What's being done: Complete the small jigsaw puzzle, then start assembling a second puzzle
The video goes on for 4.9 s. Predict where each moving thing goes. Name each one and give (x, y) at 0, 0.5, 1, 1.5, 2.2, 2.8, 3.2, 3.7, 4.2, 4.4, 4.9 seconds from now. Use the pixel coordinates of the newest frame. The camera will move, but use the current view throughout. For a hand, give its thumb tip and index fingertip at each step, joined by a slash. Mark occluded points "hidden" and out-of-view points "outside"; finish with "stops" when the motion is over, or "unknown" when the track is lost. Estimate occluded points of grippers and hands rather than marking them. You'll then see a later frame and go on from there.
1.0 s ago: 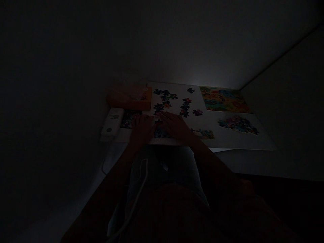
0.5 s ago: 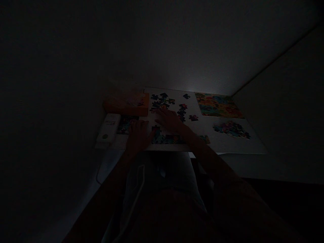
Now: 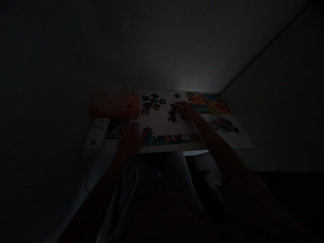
dark puzzle piece with red-orange spot: (177, 105) (176, 106) (178, 106) (157, 118) (147, 126) stops
dark purple-blue puzzle piece: (172, 118) (172, 118) (172, 118) (172, 118) (172, 118) (172, 118) (172, 120) (172, 121) (152, 122) (151, 122) (148, 120)
left hand: (145, 132)/(138, 125) (145, 132)/(137, 125) (145, 132)/(138, 124) (146, 134)/(137, 124) (148, 137)/(144, 127) (149, 138)/(146, 128) stops
right hand: (176, 106)/(174, 104) (175, 110)/(174, 104) (177, 106)/(177, 104) (155, 118)/(155, 112) (154, 130)/(149, 126) (152, 135)/(147, 128) (168, 122)/(169, 117) (170, 124)/(173, 119) (153, 120)/(148, 113) (152, 126)/(148, 123) (149, 131)/(143, 123)

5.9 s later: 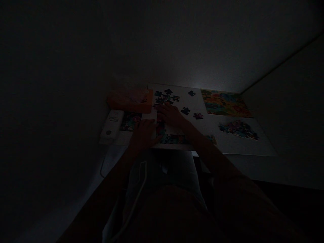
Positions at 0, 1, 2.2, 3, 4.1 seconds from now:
dark reddish puzzle piece: (198, 116) (196, 113) (194, 113) (192, 110) (193, 111)
pink and dark puzzle piece: (158, 107) (169, 102) stops
left hand: (161, 135)/(159, 125) (159, 134)/(158, 125) (157, 129)/(152, 118) (154, 129)/(150, 118) (155, 131)/(154, 119)
right hand: (159, 114)/(155, 108) (194, 120)/(190, 115) (191, 115)/(192, 113) (186, 112)/(183, 108) (187, 112)/(187, 108)

